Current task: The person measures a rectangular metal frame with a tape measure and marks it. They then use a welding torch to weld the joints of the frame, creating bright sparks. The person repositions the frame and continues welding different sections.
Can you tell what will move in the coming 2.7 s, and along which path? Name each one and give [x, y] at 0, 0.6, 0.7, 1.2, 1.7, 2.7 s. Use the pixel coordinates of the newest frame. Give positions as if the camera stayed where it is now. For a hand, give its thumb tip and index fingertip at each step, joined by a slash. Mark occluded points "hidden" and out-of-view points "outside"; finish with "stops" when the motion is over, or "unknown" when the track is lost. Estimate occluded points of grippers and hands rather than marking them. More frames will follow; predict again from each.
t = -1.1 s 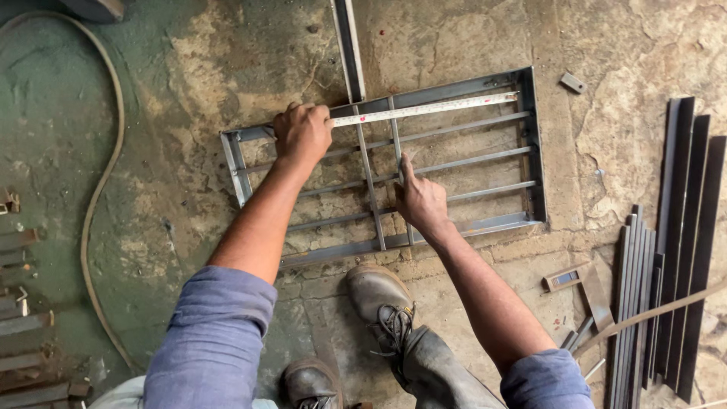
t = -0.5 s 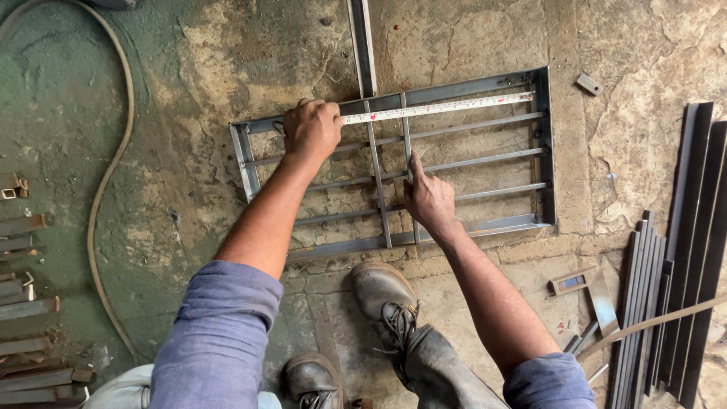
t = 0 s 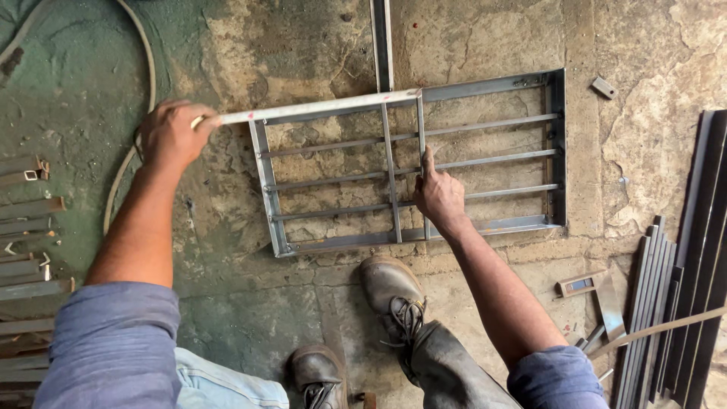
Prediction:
tape measure: [195, 123] [204, 131] [206, 133] [353, 179] [448, 167] [504, 106]
left hand: [220, 122]/[213, 119] [223, 127]/[215, 125] [223, 128]/[215, 126] [333, 168]/[336, 166] [377, 181]/[381, 181] [400, 252]/[388, 246]
right hand: [421, 179]/[435, 145] [420, 179]/[436, 143] [420, 179]/[435, 142] [374, 210]/[368, 160] [447, 168]/[435, 159] [502, 117]/[485, 109]

